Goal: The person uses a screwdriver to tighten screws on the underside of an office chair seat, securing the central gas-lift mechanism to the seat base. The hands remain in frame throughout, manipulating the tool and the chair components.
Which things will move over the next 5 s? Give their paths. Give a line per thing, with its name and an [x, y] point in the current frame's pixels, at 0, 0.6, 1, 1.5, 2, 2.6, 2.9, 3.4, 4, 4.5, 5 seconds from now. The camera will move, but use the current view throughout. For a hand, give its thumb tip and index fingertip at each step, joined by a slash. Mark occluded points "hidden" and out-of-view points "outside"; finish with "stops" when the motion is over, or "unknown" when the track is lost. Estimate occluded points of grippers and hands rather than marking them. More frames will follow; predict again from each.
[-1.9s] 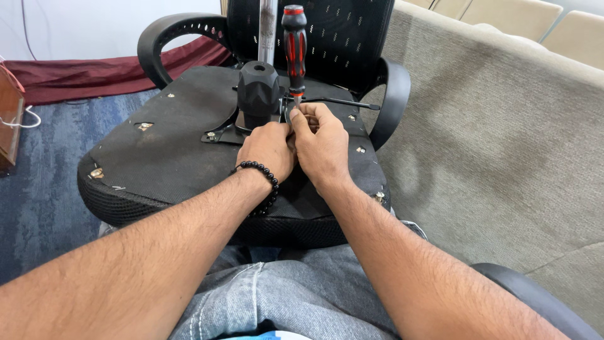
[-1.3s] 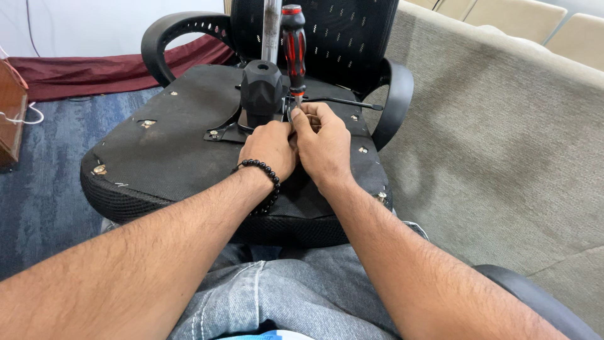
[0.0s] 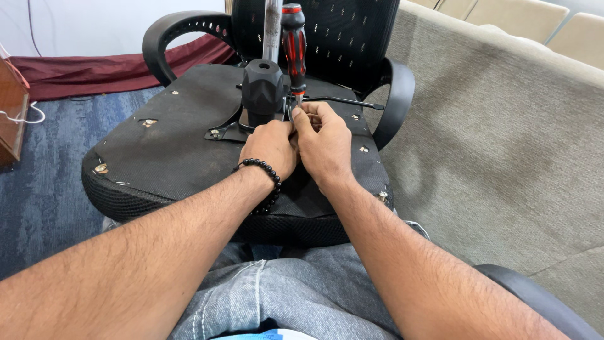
red and black screwdriver: [296, 68] [294, 68] [304, 70] [333, 74] [296, 69] [305, 70] [317, 70] [310, 69] [308, 70] [306, 68] [313, 69]
right hand: [295, 111]/[295, 113] [295, 112]/[294, 112] [299, 107]/[299, 104] [309, 111]/[308, 115] [295, 111]/[298, 113] [296, 112]/[293, 111] [299, 108]/[294, 110] stops

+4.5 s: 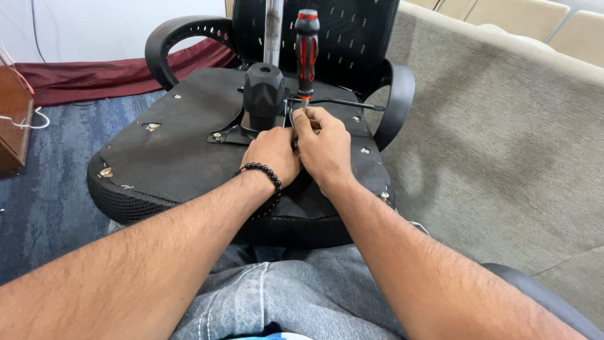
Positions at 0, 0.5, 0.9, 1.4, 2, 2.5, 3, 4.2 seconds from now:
red and black screwdriver: [306, 73] [313, 73] [317, 74] [304, 73] [323, 73] [311, 73] [317, 78] [299, 89]
right hand: [297, 114]/[293, 116] [300, 113]/[298, 116] [302, 113]/[299, 118] [303, 115]/[303, 117] [306, 114]/[303, 110] [300, 116]/[301, 116] [300, 115]/[308, 124] [294, 122]/[288, 122]

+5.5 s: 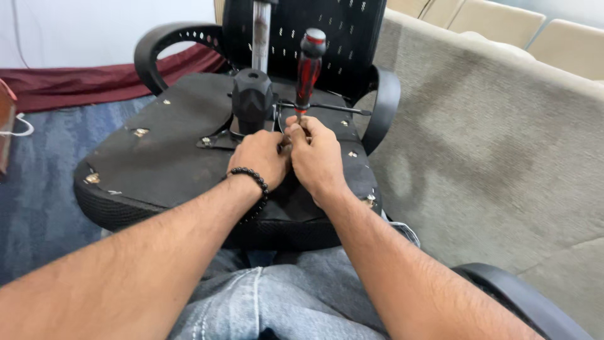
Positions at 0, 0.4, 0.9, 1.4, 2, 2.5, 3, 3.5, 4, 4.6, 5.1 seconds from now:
red and black screwdriver: [305, 88] [310, 83] [297, 81] [308, 76] [297, 61] [298, 67] [324, 107] [310, 86] [318, 89] [309, 82] [319, 78]
left hand: [292, 146]/[289, 145] [290, 147]/[286, 146] [291, 151]/[287, 147] [291, 154]/[288, 153] [298, 126]/[290, 125] [294, 112]/[288, 114] [294, 133]/[294, 135] [294, 145]/[294, 142] stops
right hand: [294, 125]/[289, 122] [293, 121]/[300, 128] [295, 126]/[294, 122] [296, 122]/[297, 116] [293, 96]/[304, 102] [295, 100]/[300, 98] [300, 125]/[298, 119] [298, 115]/[302, 120] [298, 122]/[305, 130] [297, 121]/[296, 118] [300, 122]/[300, 115]

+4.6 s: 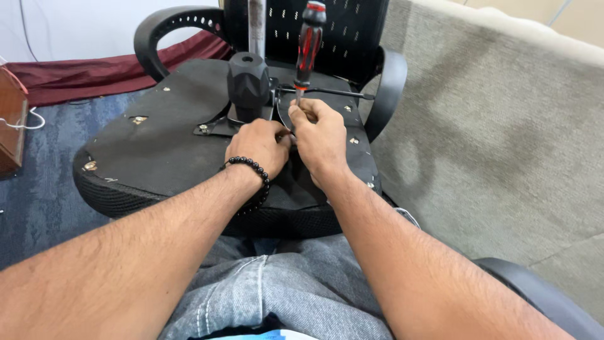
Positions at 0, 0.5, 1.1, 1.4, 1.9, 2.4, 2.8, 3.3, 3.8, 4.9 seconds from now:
red and black screwdriver: [305, 64] [316, 59] [314, 65] [307, 63] [265, 71] [306, 66] [316, 77] [295, 68] [357, 99] [292, 83]
left hand: [291, 139]/[288, 135] [290, 137]/[288, 133] [291, 140]/[286, 137] [292, 139]/[287, 133] [288, 140]/[282, 142] [287, 142]/[286, 142] [290, 145]/[288, 137] [307, 114]/[305, 100] [303, 127]/[307, 125] [294, 125]/[290, 130]
right hand: [293, 107]/[292, 105] [296, 107]/[297, 101] [297, 110]/[298, 100] [294, 111]/[295, 110] [283, 118]/[285, 116] [293, 113]/[297, 112] [291, 114]/[300, 122] [294, 119]/[288, 113] [320, 113]/[327, 115] [288, 115]/[292, 117]

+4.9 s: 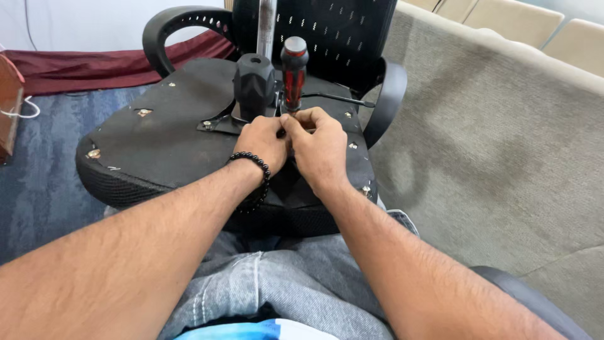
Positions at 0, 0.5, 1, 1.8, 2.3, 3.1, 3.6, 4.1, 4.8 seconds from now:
red and black screwdriver: [293, 89] [295, 95] [294, 83] [279, 80] [299, 79] [319, 82] [293, 74] [307, 83] [291, 83]
left hand: [292, 130]/[289, 134] [294, 135]/[290, 133] [291, 131]/[289, 133] [288, 131]/[287, 134] [296, 143]/[289, 138] [298, 138]/[294, 134] [289, 132]/[288, 137] stops
right hand: [287, 120]/[291, 122] [284, 120]/[285, 116] [288, 119]/[293, 121] [288, 117]/[289, 111] [290, 114]/[293, 118] [295, 110]/[298, 120] [291, 120]/[288, 110] [291, 118]/[295, 125] [288, 117]/[286, 110]

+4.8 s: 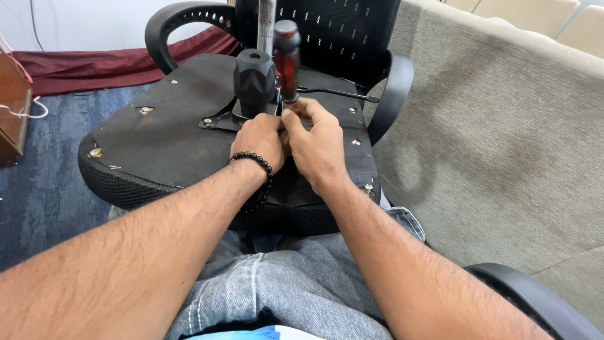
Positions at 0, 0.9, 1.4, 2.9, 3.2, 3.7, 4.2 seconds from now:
red and black screwdriver: [288, 77] [298, 90] [319, 85] [308, 73] [305, 70] [299, 72] [297, 71]
left hand: [288, 132]/[285, 134] [291, 128]/[286, 130] [294, 126]/[297, 124] [295, 133]/[292, 125] [291, 129]/[291, 130] stops
right hand: [286, 113]/[284, 106] [286, 114]/[289, 112] [295, 109]/[299, 110] [295, 104]/[295, 105] [291, 104]/[292, 100] [290, 107]/[286, 106] [289, 108]/[289, 106]

